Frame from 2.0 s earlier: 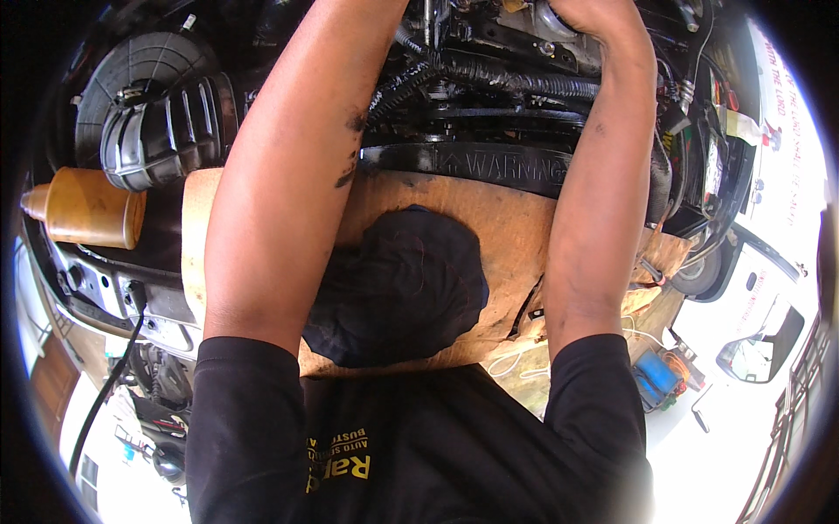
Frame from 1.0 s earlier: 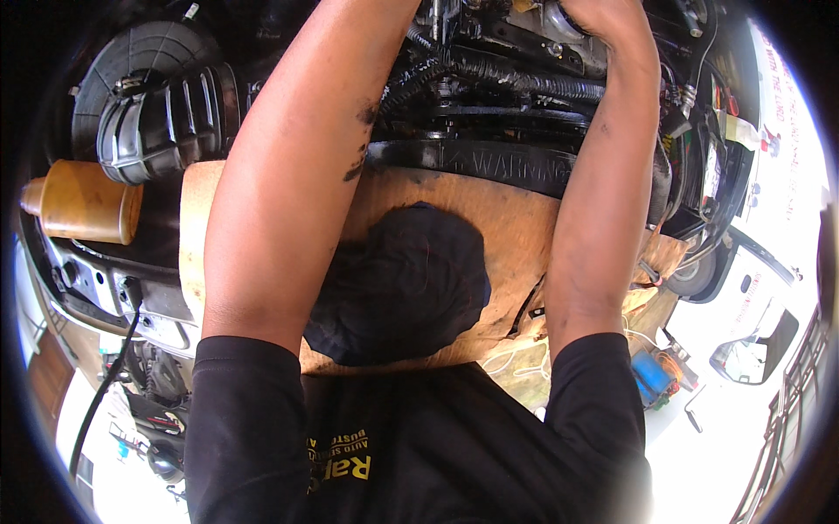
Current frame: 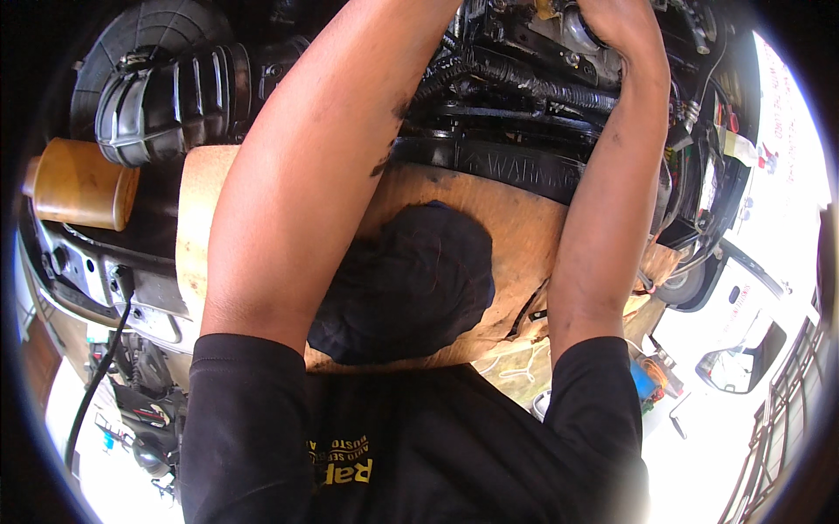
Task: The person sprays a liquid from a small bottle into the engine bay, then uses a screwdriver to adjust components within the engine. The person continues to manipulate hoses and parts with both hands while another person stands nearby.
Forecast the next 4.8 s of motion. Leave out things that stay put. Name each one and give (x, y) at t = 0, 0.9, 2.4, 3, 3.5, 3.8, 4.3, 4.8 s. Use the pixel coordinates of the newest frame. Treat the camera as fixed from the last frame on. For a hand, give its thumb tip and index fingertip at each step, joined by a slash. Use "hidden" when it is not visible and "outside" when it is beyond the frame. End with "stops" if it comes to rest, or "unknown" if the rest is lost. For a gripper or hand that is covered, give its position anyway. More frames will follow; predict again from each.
cable with a thick sleeve and metal fitting: hidden hidden hidden hidden hidden outside outside (295, 19)
right hand: outside outside outside outside (458, 9)/(475, 2) outside outside outside

